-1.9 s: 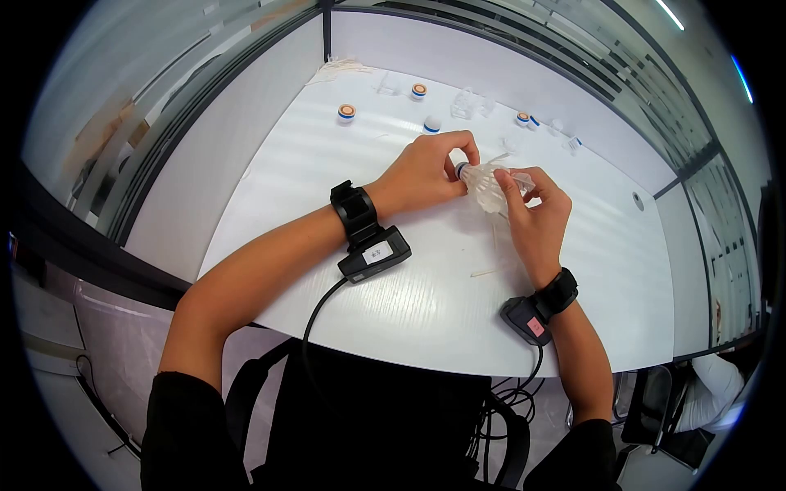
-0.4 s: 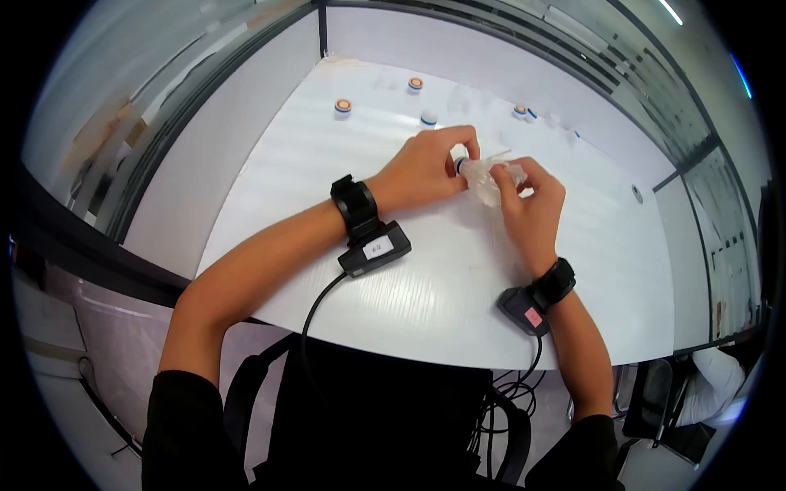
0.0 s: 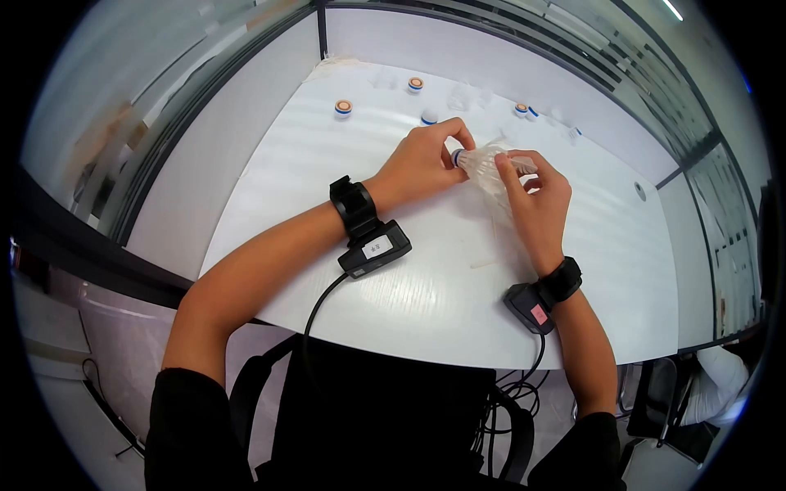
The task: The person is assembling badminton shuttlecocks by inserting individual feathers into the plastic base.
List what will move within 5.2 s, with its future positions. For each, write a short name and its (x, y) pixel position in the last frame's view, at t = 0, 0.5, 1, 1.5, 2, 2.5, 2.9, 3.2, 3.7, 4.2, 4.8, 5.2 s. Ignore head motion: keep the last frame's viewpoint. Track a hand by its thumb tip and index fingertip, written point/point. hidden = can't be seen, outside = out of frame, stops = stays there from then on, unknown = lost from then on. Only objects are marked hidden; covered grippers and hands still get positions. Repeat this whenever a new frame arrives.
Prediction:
left hand: (464, 175)/(465, 153) (470, 180)/(477, 146) (489, 188)/(488, 155) (493, 190)/(487, 142) (464, 176)/(478, 145) (468, 170)/(475, 158) (462, 161)/(468, 151) (464, 157)/(465, 149) (467, 158)/(463, 149) (466, 158)/(464, 149) (468, 161)/(466, 149) (477, 166)/(470, 155)
right hand: (498, 160)/(506, 159) (512, 155)/(520, 154) (511, 155)/(515, 150) (511, 157)/(513, 148) (500, 165)/(501, 155) (496, 171)/(500, 165) (494, 171)/(499, 166) (493, 172)/(496, 165) (493, 172)/(495, 167) (490, 175)/(492, 168) stops

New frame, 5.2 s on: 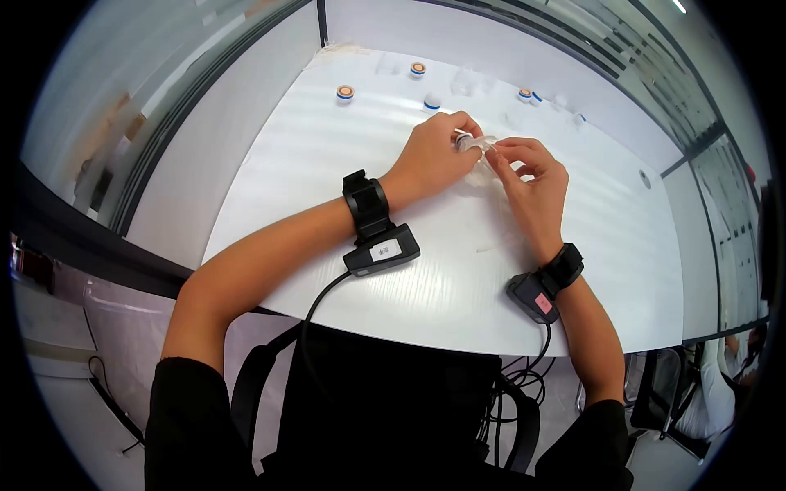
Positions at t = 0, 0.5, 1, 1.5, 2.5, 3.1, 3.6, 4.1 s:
white shuttlecock with blue band: (478, 152) (479, 139) (486, 138) (464, 134) stops
left hand: (481, 148)/(474, 138) (489, 156)/(473, 110) (464, 105)/(473, 99) (449, 96)/(456, 81) (452, 97)/(465, 94) (458, 105)/(464, 109) stops
right hand: (491, 154)/(493, 152) (502, 148)/(507, 141) (513, 150)/(512, 139) (496, 164)/(494, 154) (505, 154)/(505, 142) (510, 152)/(509, 143) (507, 156)/(506, 145) (499, 164)/(500, 157)

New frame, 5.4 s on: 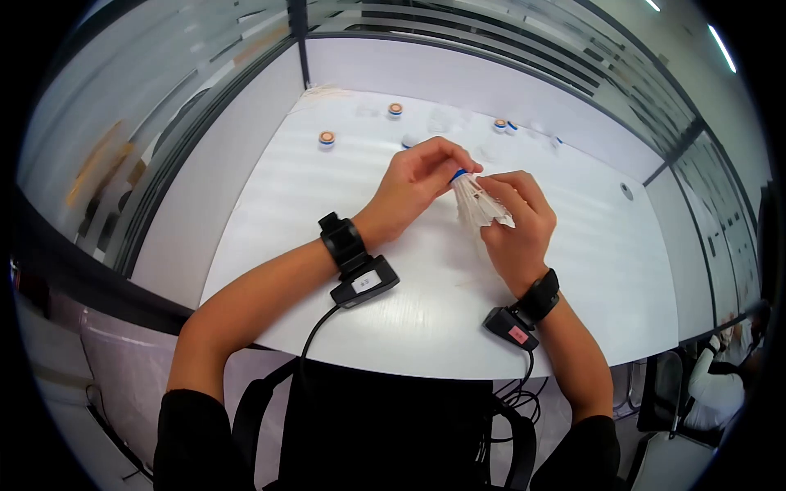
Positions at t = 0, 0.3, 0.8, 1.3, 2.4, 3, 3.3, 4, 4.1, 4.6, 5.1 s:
white shuttlecock with blue band: (475, 198) (486, 202) (488, 185) (466, 153) (484, 163) (468, 173) (467, 169) (469, 181) (470, 182) (483, 175) (457, 191)
white feather: hidden hidden hidden hidden hidden hidden hidden (456, 163) (458, 164) (441, 143) (450, 152)
left hand: (457, 166)/(466, 168) (461, 170)/(471, 173) (461, 194)/(470, 175) (452, 177)/(456, 164) (458, 161)/(467, 153) (455, 172)/(458, 158) (455, 170)/(454, 150) (452, 161)/(456, 154) (451, 162)/(455, 155) (432, 137)/(434, 134) (438, 140)/(440, 138)
right hand: (492, 213)/(483, 182) (484, 207)/(480, 181) (491, 187)/(488, 170) (481, 187)/(477, 161) (468, 193)/(478, 166) (468, 200)/(475, 173) (467, 198)/(473, 171) (465, 198)/(473, 174) (465, 198)/(473, 175) (471, 199)/(487, 185) (477, 187)/(492, 165)

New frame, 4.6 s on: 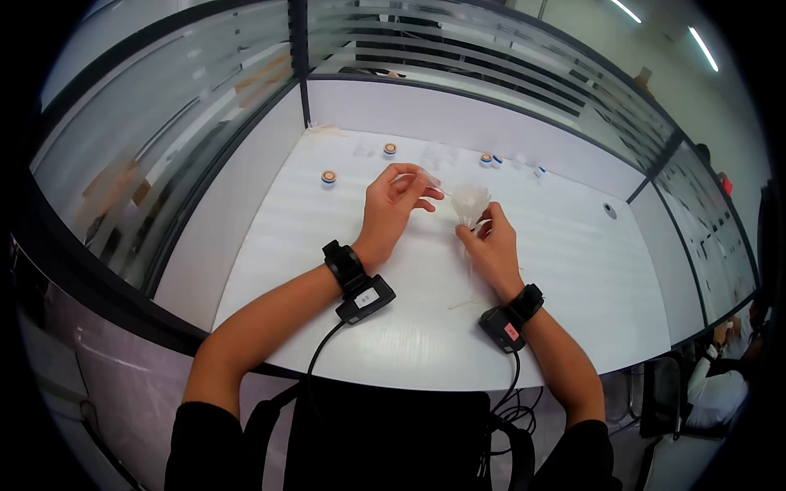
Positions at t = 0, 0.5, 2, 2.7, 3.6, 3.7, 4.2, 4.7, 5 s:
white shuttlecock with blue band: (469, 209) (445, 225) stops
white feather: (432, 182) (440, 189) (454, 209) (457, 209) (457, 207) (456, 200) (448, 199) stops
left hand: (425, 176)/(426, 173) (430, 179)/(431, 177) (451, 203)/(446, 191) (453, 214)/(459, 207) (456, 213)/(463, 216) (453, 206)/(460, 210) (448, 200)/(451, 203) (442, 192)/(449, 197) (442, 196)/(447, 203)
right hand: (460, 230)/(474, 216) (465, 219)/(478, 199) (458, 222)/(458, 218) (462, 218)/(459, 212) (482, 204)/(474, 206) (481, 207)/(474, 210) (464, 215)/(461, 217) (469, 214)/(464, 216) (459, 220)/(455, 222)

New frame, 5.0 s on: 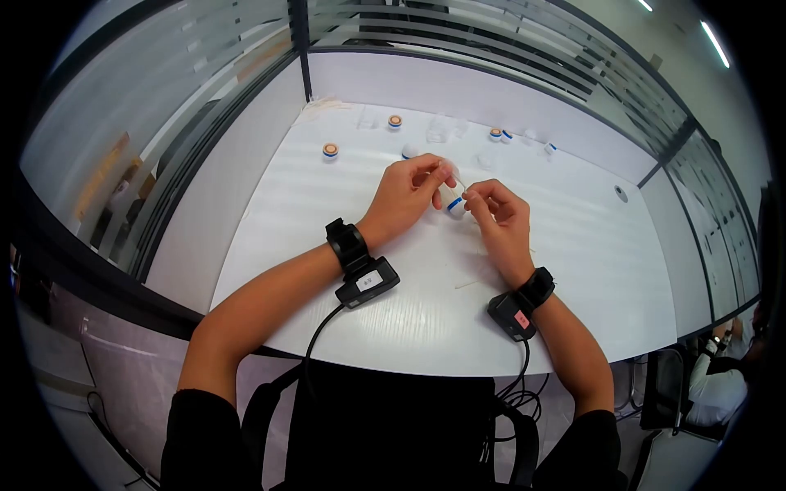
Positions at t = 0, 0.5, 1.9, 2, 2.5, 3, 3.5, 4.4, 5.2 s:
white shuttlecock with blue band: (451, 198) (451, 198) (451, 198) (451, 198) (451, 198) (451, 198) (451, 198) (430, 156) (451, 179)
white feather: hidden hidden hidden hidden (483, 231) (483, 231) (483, 231) (481, 227) (489, 177)
left hand: (449, 169)/(455, 177) (452, 180)/(456, 183) (457, 186)/(450, 187) (458, 188)/(451, 187) (449, 164)/(455, 160) (445, 170)/(442, 166) (358, 117)/(342, 112) (433, 170)/(419, 153) (450, 205)/(446, 164)
right hand: (468, 195)/(463, 197) (462, 202)/(458, 201) (464, 197)/(463, 198) (463, 197)/(462, 197) (479, 187)/(473, 191) (482, 185)/(475, 191) (502, 184)/(490, 193) (482, 214)/(487, 210) (485, 184)/(479, 168)

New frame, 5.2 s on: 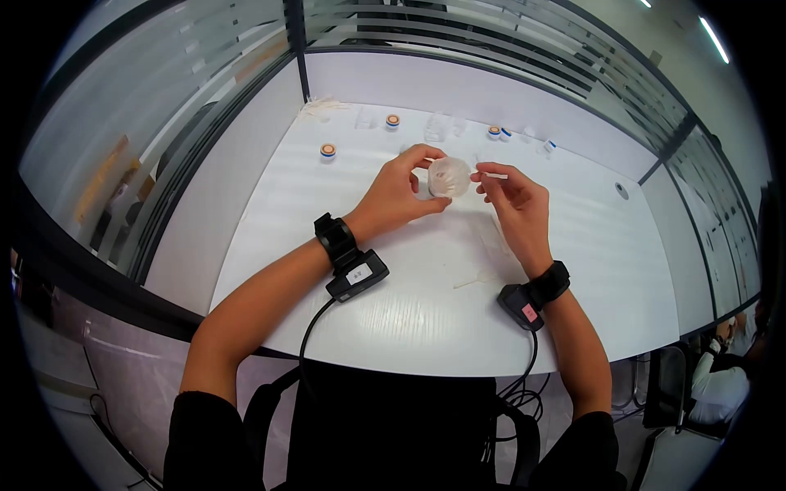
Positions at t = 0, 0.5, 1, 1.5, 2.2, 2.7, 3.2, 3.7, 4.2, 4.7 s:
white shuttlecock with blue band: (447, 178) (444, 181) (443, 176) (452, 180) (454, 181) (456, 186) (456, 186) (452, 190) stops
white feather: (488, 176) (495, 173) (486, 178) (468, 190) (468, 189) (468, 194) (467, 194) (464, 195) (464, 197) hidden
left hand: (449, 204)/(444, 163) (455, 210)/(442, 166) (451, 209)/(447, 175) (454, 213)/(453, 190) (456, 216)/(456, 189) (456, 219)/(457, 191) (455, 219)/(457, 193) (450, 221)/(454, 193) stops
right hand: (484, 182)/(478, 166) (482, 180)/(480, 176) (473, 188)/(469, 179) (467, 201)/(468, 188) (466, 201)/(470, 187) (467, 206)/(469, 192) (464, 206)/(467, 194) (465, 206)/(468, 192) (467, 206)/(475, 201) (465, 210)/(476, 205)

